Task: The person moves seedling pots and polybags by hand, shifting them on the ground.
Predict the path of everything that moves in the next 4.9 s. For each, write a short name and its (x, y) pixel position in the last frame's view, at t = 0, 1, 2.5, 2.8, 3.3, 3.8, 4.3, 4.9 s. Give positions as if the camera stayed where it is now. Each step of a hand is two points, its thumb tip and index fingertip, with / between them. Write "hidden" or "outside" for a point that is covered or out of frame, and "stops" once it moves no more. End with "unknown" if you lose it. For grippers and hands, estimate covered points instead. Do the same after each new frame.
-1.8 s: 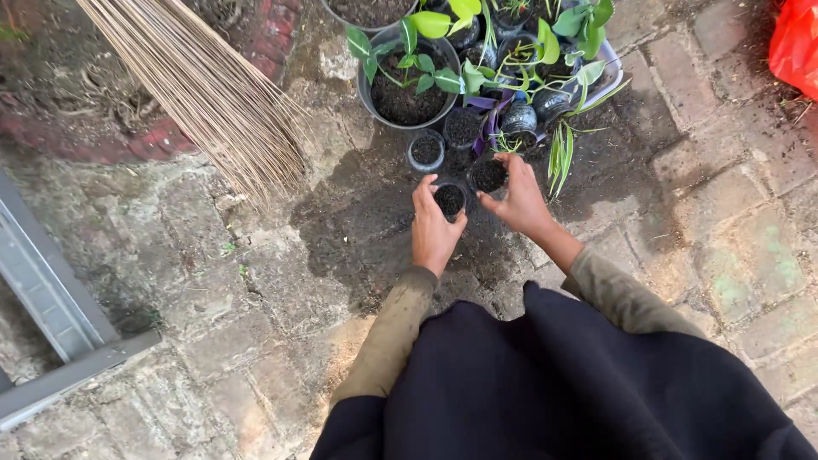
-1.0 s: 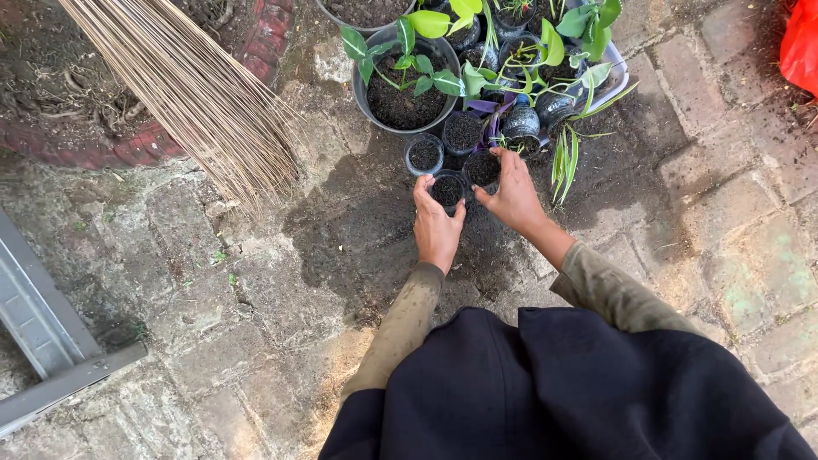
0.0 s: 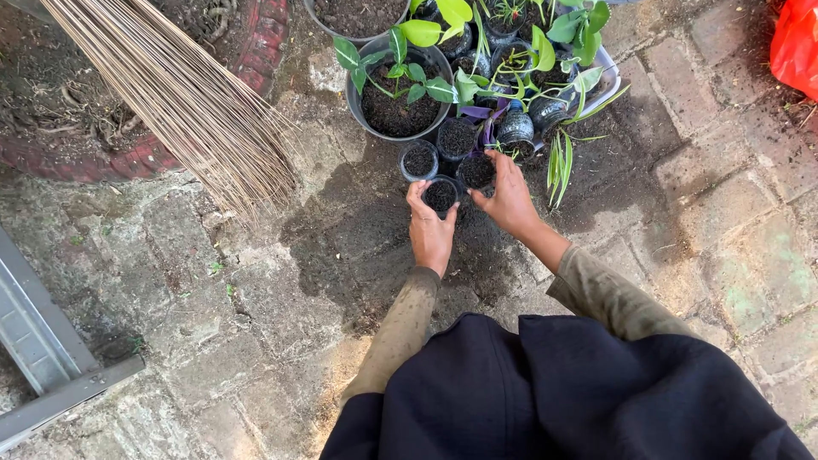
soil-filled bottle pot with blue cap: (440, 197) (435, 196) (432, 161) (432, 161) (427, 158) (424, 156) (430, 142) (433, 139)
soil-filled bluish bottle pot with blue cap: (418, 161) (418, 161) (418, 161) (385, 163) (385, 152) (380, 149) (394, 145) (396, 148)
left hand: (455, 204)/(419, 181) (454, 202)/(413, 187) (416, 198)/(372, 172) (381, 171)/(358, 166) (386, 158)/(377, 164) (389, 164)/(372, 162) (407, 162)/(389, 161) (410, 160)/(376, 135)
right hand: (470, 195)/(489, 151) (470, 189)/(492, 138) (471, 199)/(450, 169) (458, 162)/(462, 133) (437, 143)/(434, 136) (435, 150)/(430, 145) (439, 154)/(445, 148) (445, 157)/(448, 145)

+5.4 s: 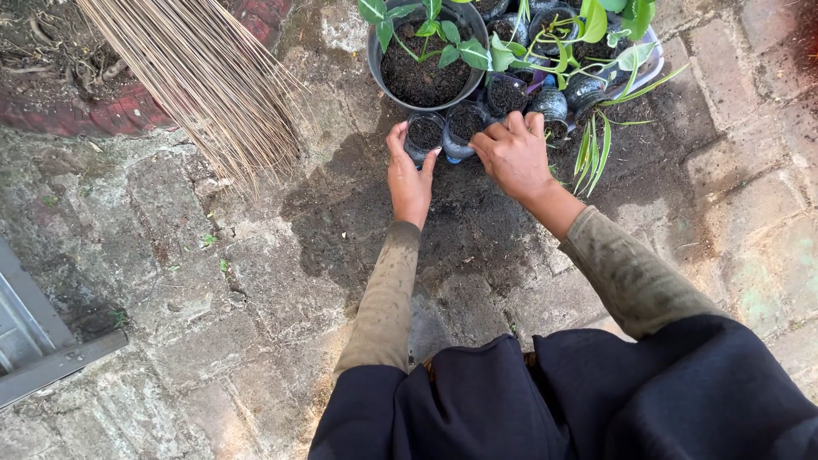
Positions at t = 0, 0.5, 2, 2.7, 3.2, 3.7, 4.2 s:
soil-filled bottle pot with blue cap: (463, 130) (464, 129) (479, 123) (479, 123) hidden hidden hidden
left hand: (437, 149)/(404, 122) (444, 156)/(403, 121) (806, 157)/(769, 53) unknown
right hand: (473, 147)/(478, 141) (477, 145)/(480, 129) outside/(769, 177) unknown

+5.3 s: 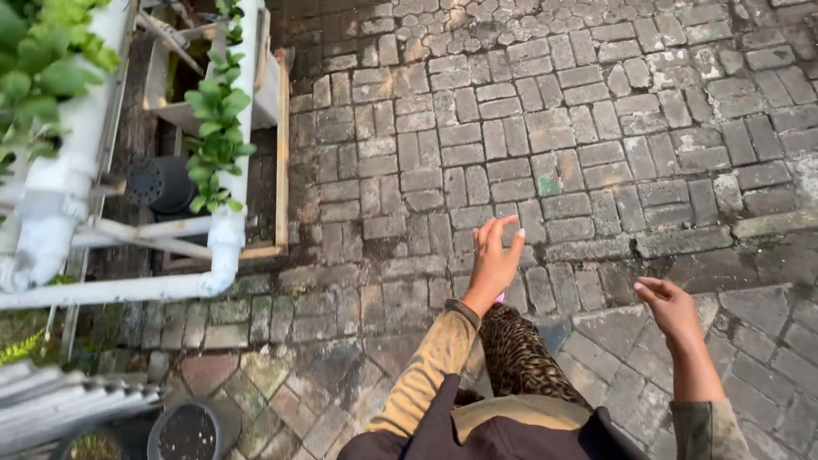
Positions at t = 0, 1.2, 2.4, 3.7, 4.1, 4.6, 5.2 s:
left hand: (519, 234)/(511, 216) outside outside outside outside outside outside
right hand: (630, 289)/(649, 275) outside outside outside outside outside outside

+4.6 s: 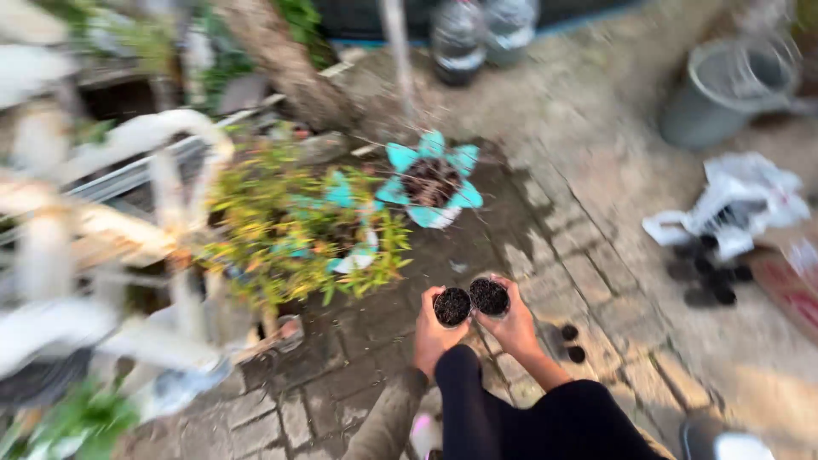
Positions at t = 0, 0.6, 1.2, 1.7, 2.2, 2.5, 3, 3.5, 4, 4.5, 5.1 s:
clear bottle pot of black soil: (451, 307) outside outside outside outside outside outside outside outside outside outside
clear bottle pot of black soil: (489, 296) outside outside outside outside outside outside outside outside outside outside
left hand: (468, 318)/(440, 288) outside outside outside outside outside outside outside outside outside outside
right hand: (475, 311)/(496, 278) outside outside outside outside outside outside outside outside outside outside

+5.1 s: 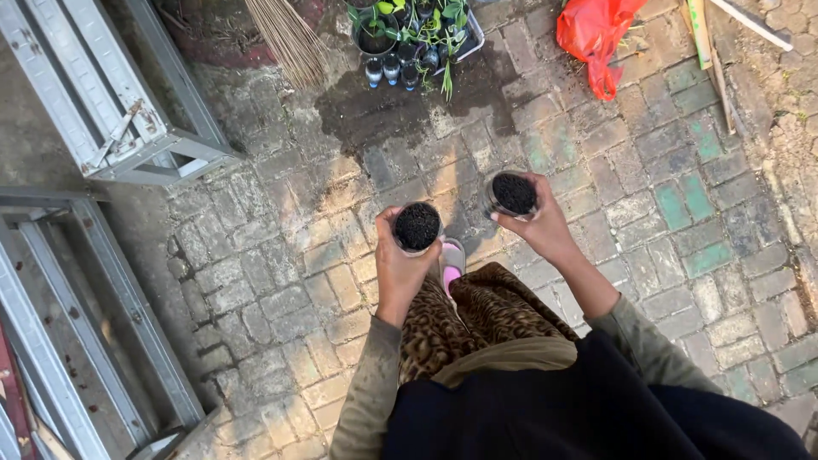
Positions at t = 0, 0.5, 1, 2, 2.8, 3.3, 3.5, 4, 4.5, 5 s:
clear bottle pot of black soil: (415, 227) (356, 78) (370, 80) (383, 86) (385, 91) (376, 83) (376, 83) (376, 83) hidden hidden
clear bottle pot of black soil: (511, 194) (409, 46) (396, 67) (395, 74) (400, 84) (394, 85) (394, 85) (394, 85) hidden hidden
left hand: (444, 240)/(404, 209) (374, 91)/(348, 66) (383, 87)/(363, 71) (392, 90)/(377, 81) (394, 102)/(371, 87) (376, 92)/(353, 80) (374, 75)/(354, 58) (370, 57)/(366, 40) (476, 103)/(490, 84) (643, 413)/(670, 413)
right hand: (494, 217)/(517, 179) (413, 95)/(436, 72) (397, 102)/(415, 85) (397, 98)/(414, 90) (399, 113)/(420, 102) (407, 119)/(418, 118) (406, 93)/(414, 93) (416, 98)/(420, 98) (472, 167)/(477, 165) (558, 386)/(562, 380)

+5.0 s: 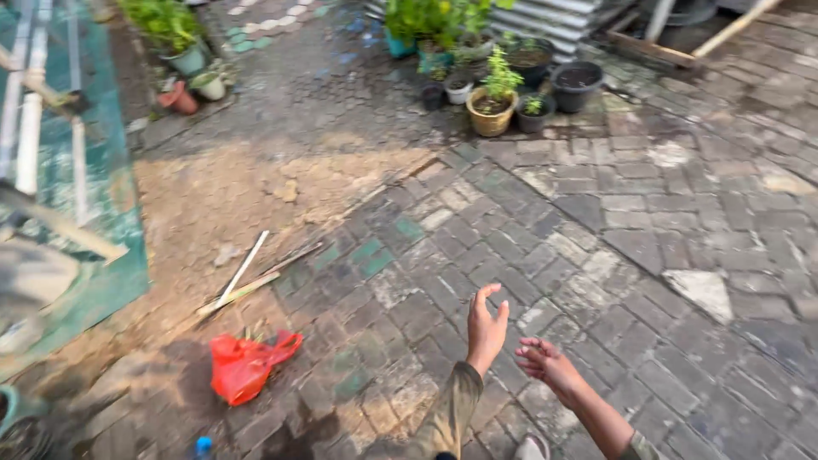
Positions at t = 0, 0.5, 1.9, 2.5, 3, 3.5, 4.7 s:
left hand: (505, 303)/(495, 286) (686, 259)/(686, 247) outside outside outside outside outside
right hand: (526, 352)/(521, 345) (718, 306)/(711, 303) outside outside outside outside outside

